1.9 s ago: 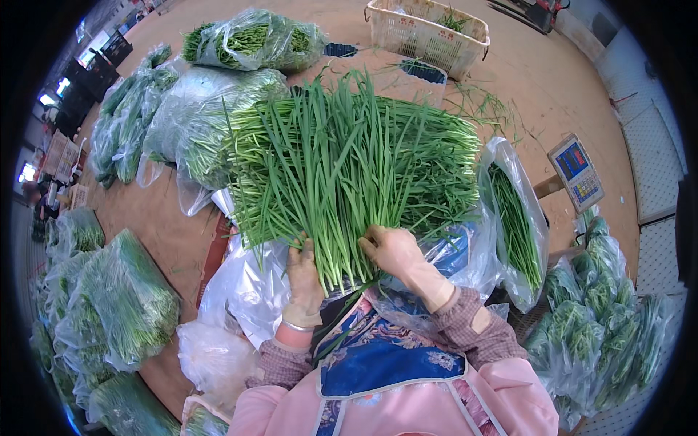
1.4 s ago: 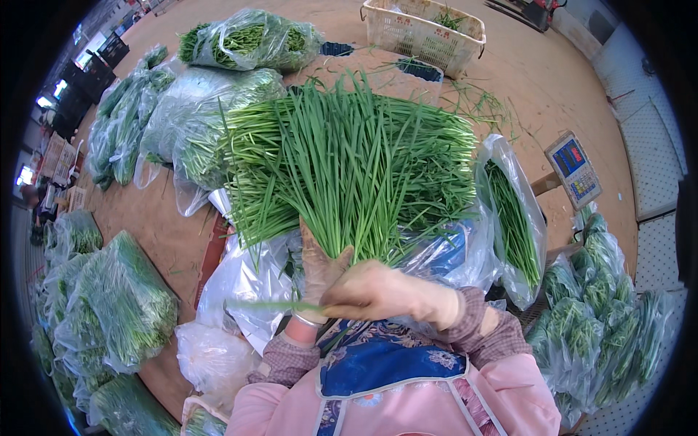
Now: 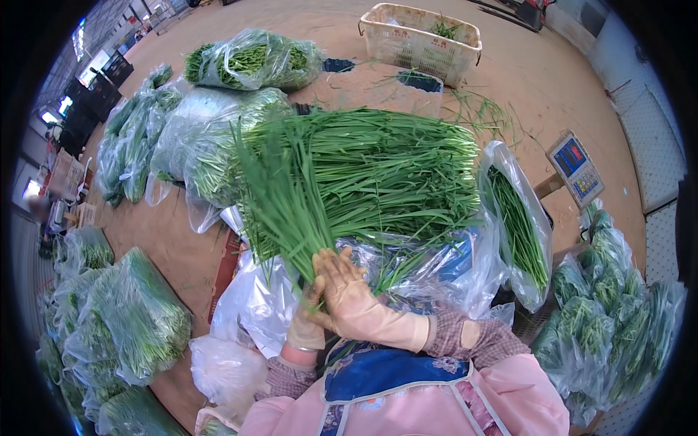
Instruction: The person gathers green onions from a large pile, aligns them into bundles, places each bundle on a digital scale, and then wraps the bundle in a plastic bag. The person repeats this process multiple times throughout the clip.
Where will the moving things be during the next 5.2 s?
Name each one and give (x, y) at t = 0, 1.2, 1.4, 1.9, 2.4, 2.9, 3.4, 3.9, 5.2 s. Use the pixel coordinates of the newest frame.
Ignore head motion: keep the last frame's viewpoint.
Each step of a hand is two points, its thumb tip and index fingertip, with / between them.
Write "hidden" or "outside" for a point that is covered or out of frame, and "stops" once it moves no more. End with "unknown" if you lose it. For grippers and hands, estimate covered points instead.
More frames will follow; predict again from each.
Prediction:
bundle of green onions: (292, 213) (322, 229) (306, 230) (307, 226) (289, 233) (510, 147) (614, 211) (505, 224) (520, 213)
clear plastic bag: (516, 226) (516, 226) (516, 226) (516, 226) (516, 226) (516, 226) (514, 226) (518, 212) (523, 200)
left hand: (323, 273)/(338, 251) (336, 310)/(334, 290) (326, 313)/(328, 292) (323, 318)/(325, 298) (309, 317)/(311, 292) (463, 247)/(479, 188) (500, 200)/(501, 187) (492, 150)/(504, 145) (292, 158)/(286, 133)
right hand: (314, 305)/(322, 255) (444, 63)/(435, 69) (363, 203)/(369, 180) (360, 216)/(379, 185) (439, 126)/(452, 113) (473, 201)/(477, 177) (569, 229)/(576, 216) (520, 242)/(540, 226) (366, 119)/(371, 101)

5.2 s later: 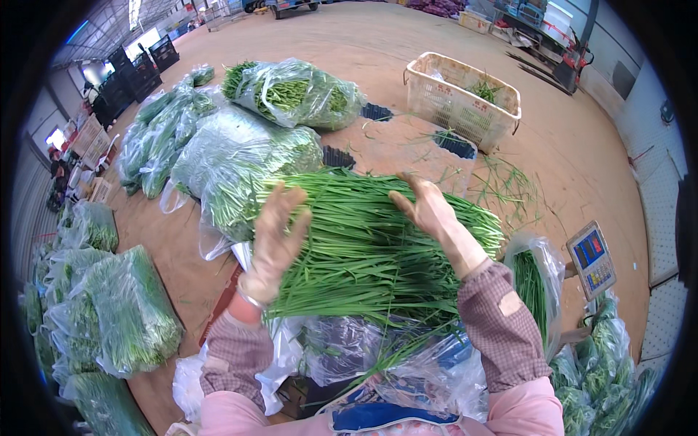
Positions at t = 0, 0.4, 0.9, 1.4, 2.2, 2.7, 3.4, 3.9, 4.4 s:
bundle of green onions: hidden hidden hidden (334, 288) (335, 290) (309, 328) (589, 215) (328, 257) (354, 253)
left hand: (314, 228)/(312, 202) (223, 197)/(223, 183) (282, 346)/(280, 335) (264, 311)/(252, 298) (242, 310)/(260, 295) (301, 342)/(297, 300) (345, 258)/(344, 241) (322, 300)/(346, 288) (339, 312)/(350, 301)
right hand: (397, 199)/(405, 177) (364, 203)/(373, 184) (343, 298)/(328, 273) (338, 295)/(331, 276) (286, 303)/(274, 282) (297, 347)/(273, 295) unknown

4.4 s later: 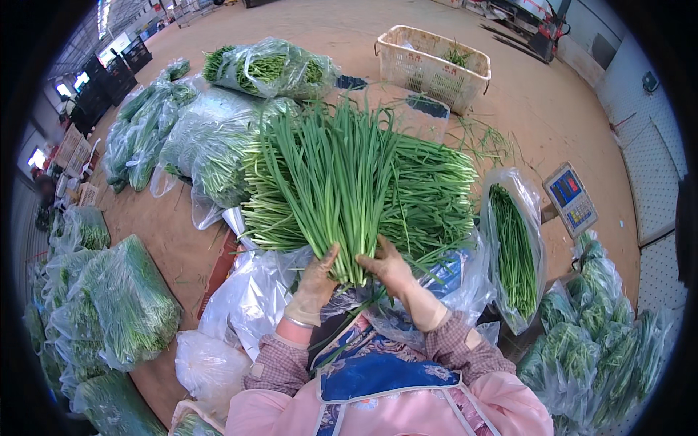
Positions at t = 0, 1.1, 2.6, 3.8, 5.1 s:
bundle of green onions: (338, 191) (340, 192) (340, 194) (356, 179) (354, 193)
left hand: (329, 244)/(339, 237) (341, 248)/(293, 218) (338, 255)/(353, 240) (356, 255)/(357, 229) (312, 251)/(311, 241)
right hand: (365, 254)/(376, 238) (370, 250)/(368, 234) (376, 246)/(377, 235) (497, 155)/(498, 152) (417, 237)/(404, 237)

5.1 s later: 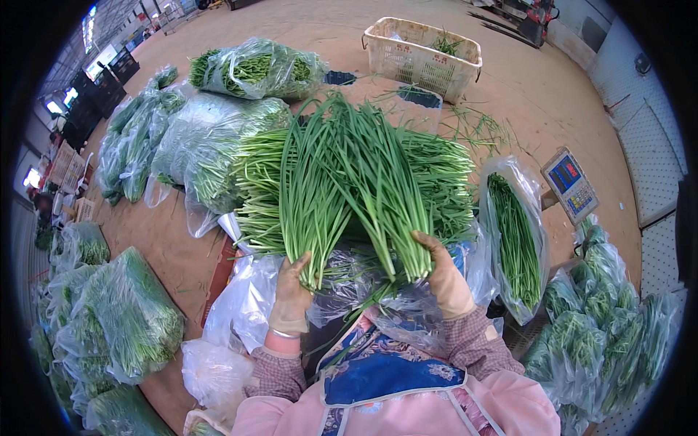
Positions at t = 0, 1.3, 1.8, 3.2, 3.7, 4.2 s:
bundle of green onions: (349, 191) (303, 199) (298, 203) (591, 220) (565, 205) (520, 225)
clear plastic bag: (514, 238) (514, 238) (514, 238) (514, 238) (520, 234) (543, 214)
left hand: (309, 253)/(308, 242) (311, 267)/(333, 256) (286, 263)/(309, 254) (450, 219)/(454, 208) (514, 167)/(513, 158) (544, 157)/(533, 147)
right hand: (416, 233)/(403, 234) (328, 270)/(324, 251) (376, 239)/(386, 227) (559, 264)/(547, 243) (528, 257)/(541, 242) (524, 258)/(540, 244)

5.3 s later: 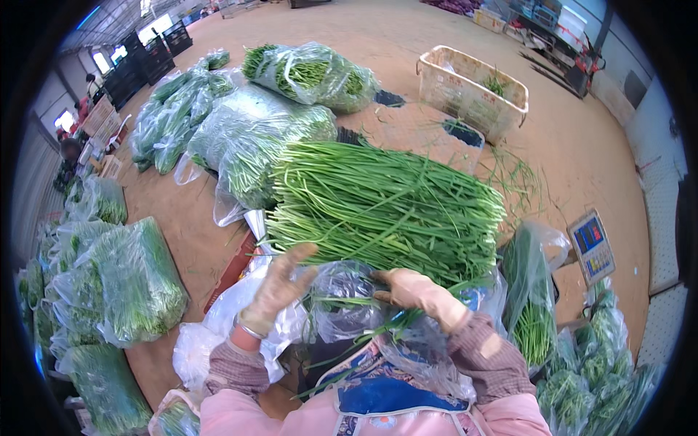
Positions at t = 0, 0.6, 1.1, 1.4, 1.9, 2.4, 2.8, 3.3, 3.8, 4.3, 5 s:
bundle of green onions: hidden (353, 176) (367, 218) (379, 248) (392, 254) (401, 273) (409, 272) (556, 226) (368, 249) (378, 243) (384, 245)
left hand: (313, 270)/(311, 249) (283, 147)/(293, 145) (295, 254)/(281, 225) (277, 277)/(280, 265) (335, 296)/(326, 278) (340, 308)/(333, 296) (362, 321)/(358, 301) (321, 248)/(337, 247) (366, 291)/(377, 283) (366, 295)/(365, 278) (361, 302)/(368, 285)
right hand: (379, 290)/(376, 269) (344, 192)/(343, 176) (346, 284)/(335, 277) (351, 295)/(337, 300) (349, 301)/(330, 295) (369, 318)/(355, 314) (377, 324)/(366, 321) (540, 302)/(515, 244) (400, 299)/(394, 299) (427, 285)/(415, 284) (446, 274)/(430, 272)

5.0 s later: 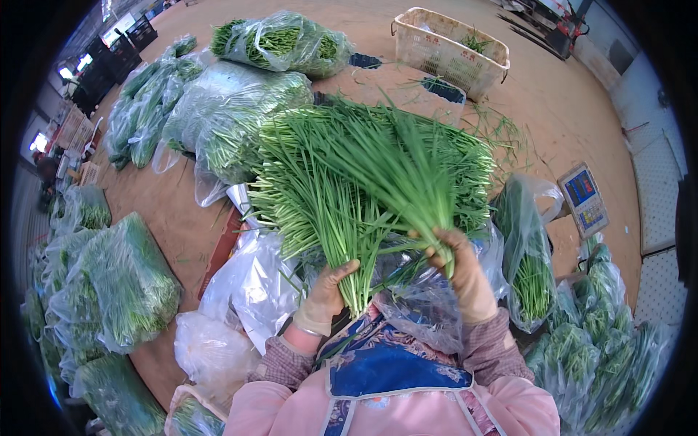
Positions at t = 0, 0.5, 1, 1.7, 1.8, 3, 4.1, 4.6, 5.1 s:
bundle of green onions: (371, 202) (358, 208) (337, 210) (335, 208) (334, 208) (335, 207) (495, 211) (495, 209) (402, 189)
left hand: (355, 263)/(359, 245) (344, 258)/(370, 238) (352, 259)/(366, 249) (353, 261)/(368, 252) (353, 261)/(369, 252) (350, 260)/(361, 254) (448, 264)/(447, 249) (484, 268)/(473, 234) (412, 235)/(425, 235)
right hand: (439, 225)/(422, 225) (437, 223)/(437, 176) (395, 262)/(397, 268) (479, 177)/(463, 182) (446, 195)/(436, 200) (382, 227)/(382, 235) (481, 243)/(468, 225) (498, 245)/(471, 221) (425, 232)/(418, 224)

